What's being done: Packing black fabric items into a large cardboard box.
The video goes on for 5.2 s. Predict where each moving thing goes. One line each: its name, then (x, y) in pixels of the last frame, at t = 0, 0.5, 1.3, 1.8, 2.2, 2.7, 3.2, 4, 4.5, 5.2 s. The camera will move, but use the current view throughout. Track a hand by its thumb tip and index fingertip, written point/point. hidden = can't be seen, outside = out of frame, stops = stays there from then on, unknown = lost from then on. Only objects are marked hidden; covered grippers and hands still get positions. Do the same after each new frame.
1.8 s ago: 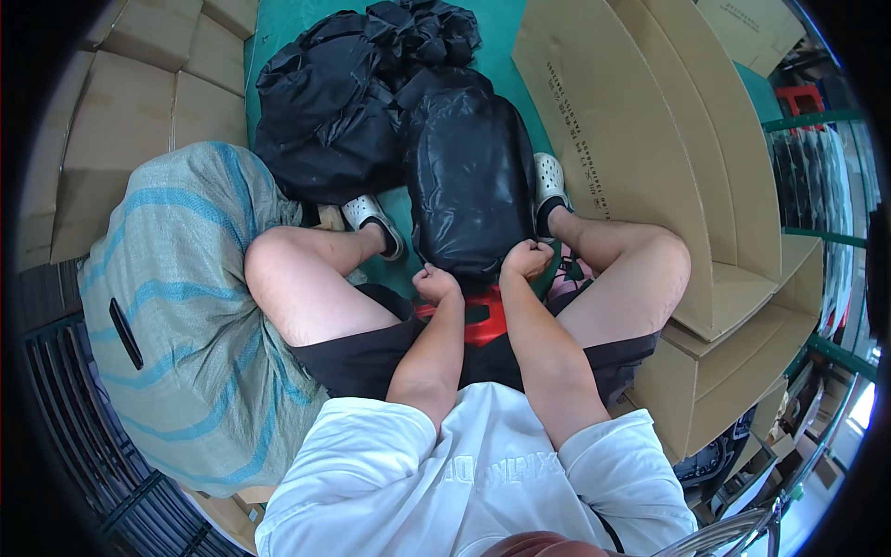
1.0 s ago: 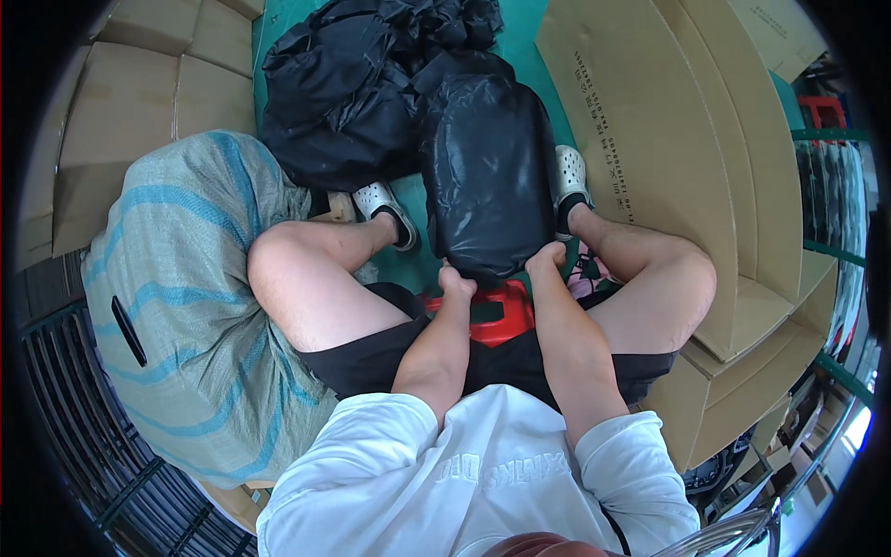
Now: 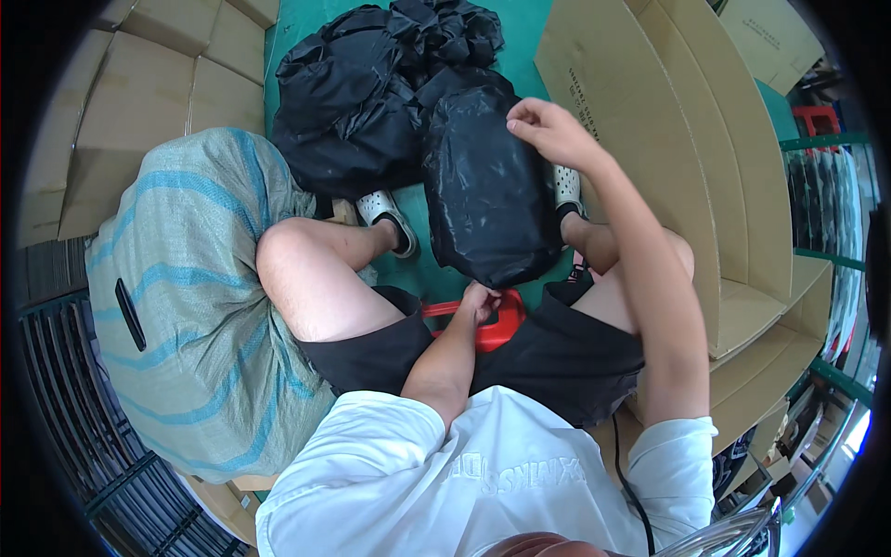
eyeglasses: hidden hidden hidden hidden hidden hidden hidden (477, 316) (475, 143) (483, 146)
left hand: (489, 284)/(492, 281) (454, 270)/(465, 269) (427, 238)/(436, 255) (437, 173)/(433, 172) unknown
right hand: (512, 122)/(514, 121) (542, 126)/(544, 115) (531, 128)/(536, 117) (529, 123)/(533, 112) (530, 131)/(535, 120) (523, 128)/(527, 116) (687, 107)/(670, 85) (638, 276)/(627, 254) (555, 110)/(546, 115) (546, 111)/(542, 118)

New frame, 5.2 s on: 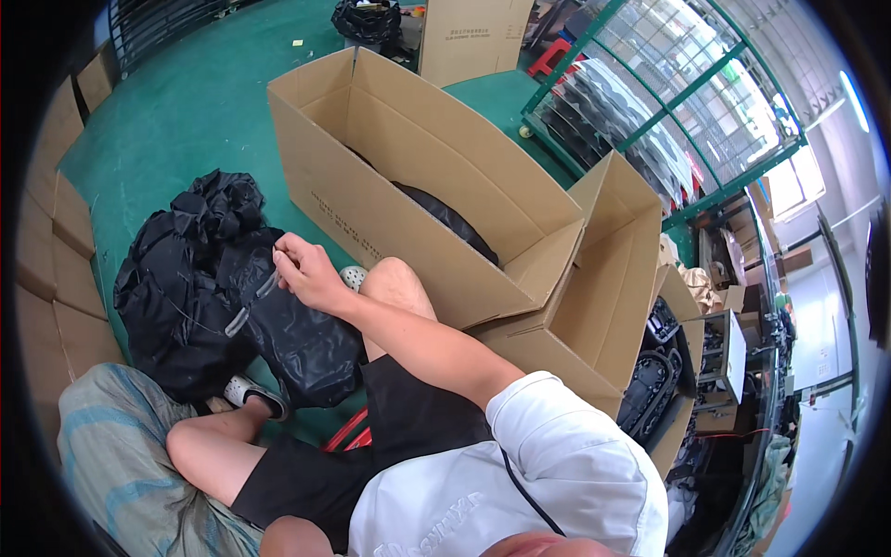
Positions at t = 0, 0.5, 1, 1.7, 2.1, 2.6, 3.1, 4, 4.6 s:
eyeglasses: (252, 304) (258, 306) (256, 308) (269, 298) (281, 289) (272, 295) (263, 314) stops

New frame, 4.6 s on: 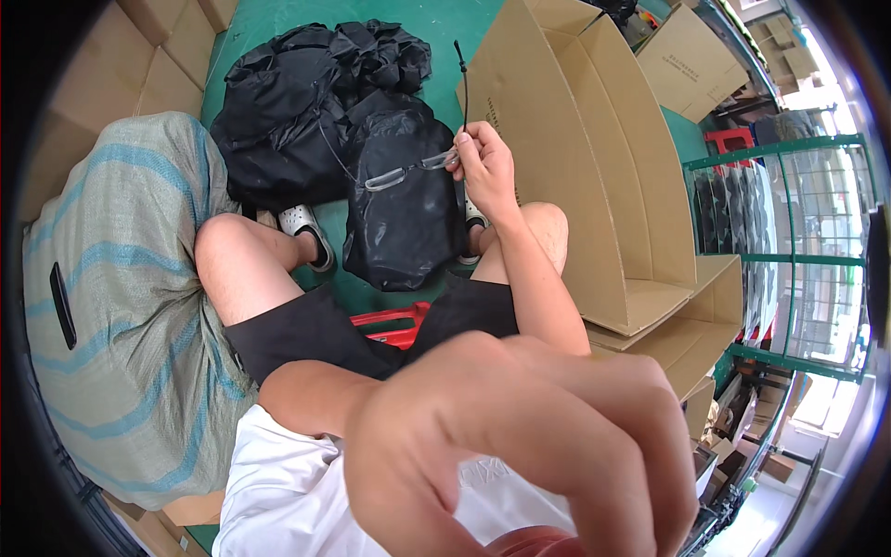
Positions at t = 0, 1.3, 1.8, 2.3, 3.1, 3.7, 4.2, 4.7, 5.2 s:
eyeglasses: (414, 168) (408, 176) (419, 173) (419, 173) (420, 179) (429, 217) (511, 451) outside outside
left hand: outside (154, 466)/outside outside/(690, 404) unknown
right hand: (463, 134)/(459, 141) (454, 144)/(453, 149) (465, 138)/(459, 143) (467, 138)/(460, 143) (462, 148)/(461, 146) (523, 188)/(527, 160) (671, 494)/(754, 414) (713, 541)/(710, 509) (701, 527)/(676, 522)

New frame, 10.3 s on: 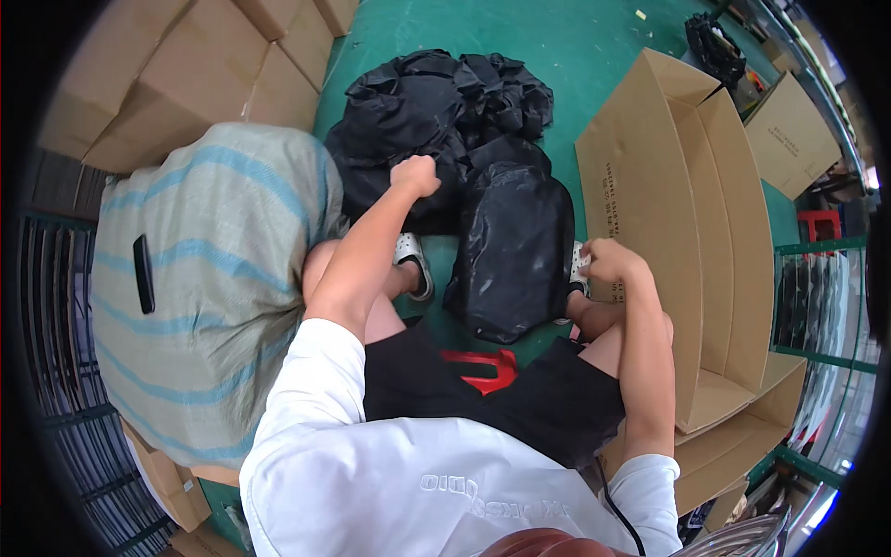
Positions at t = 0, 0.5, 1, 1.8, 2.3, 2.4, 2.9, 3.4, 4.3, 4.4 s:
black fabric cover: (480, 156) (495, 157) (493, 150) (431, 130) (485, 201) (493, 229) (527, 209) (520, 224) (477, 216) (486, 223)
left hand: (438, 182)/(433, 176) (463, 168)/(458, 166) (473, 136)/(462, 135) (379, 39)/(364, 55) (542, 365)/(513, 354) (534, 380)/(509, 369) (474, 235)/(478, 158) (487, 179)/(465, 193) (440, 217)/(475, 187) (438, 226)/(480, 201)
right hand: (583, 259)/(582, 249) (579, 243)/(581, 231) (573, 241)/(576, 226) (537, 234)/(538, 218) (521, 191)/(485, 190) (512, 208)/(492, 191) (551, 222)/(545, 181) (545, 221)/(545, 187) (519, 238)/(525, 184) (523, 241)/(526, 179)

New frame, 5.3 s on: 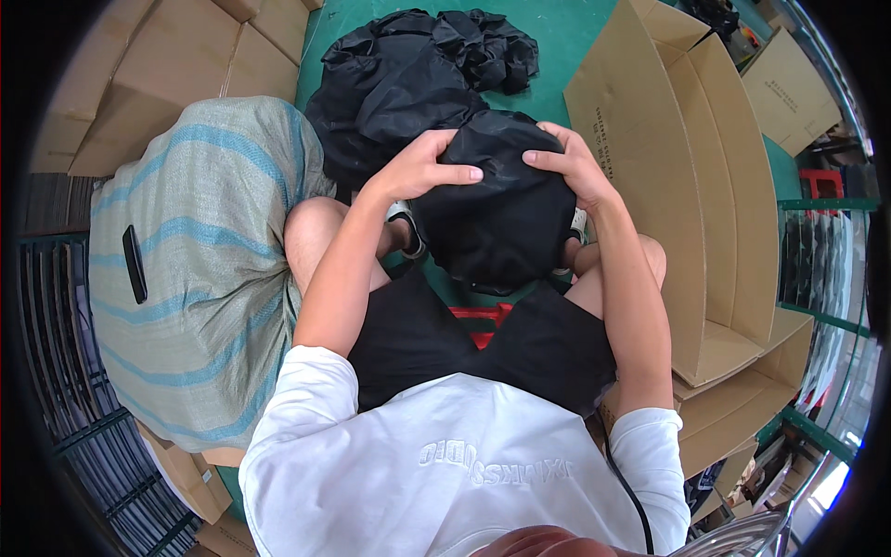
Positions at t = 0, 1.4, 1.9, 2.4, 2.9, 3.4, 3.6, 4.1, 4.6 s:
black fabric cover: (498, 192) (494, 154) (508, 166) (531, 150) (526, 163) (539, 176) (536, 175) (525, 196) (537, 333)
left hand: (480, 167)/(484, 160) (421, 126)/(440, 117) (463, 168)/(476, 134) (431, 142)/(458, 129) (419, 124)/(436, 117) (413, 160)/(450, 136) (416, 175)/(451, 145) (415, 172)/(442, 152) (425, 297)/(397, 276)
right hand: (525, 159)/(516, 143) (566, 127)/(554, 115) (575, 132)/(560, 123) (651, 133)/(594, 124) (651, 139)/(625, 124) (668, 170)/(637, 140) (661, 171)/(631, 141) (652, 175)/(625, 164) (662, 326)/(651, 305)

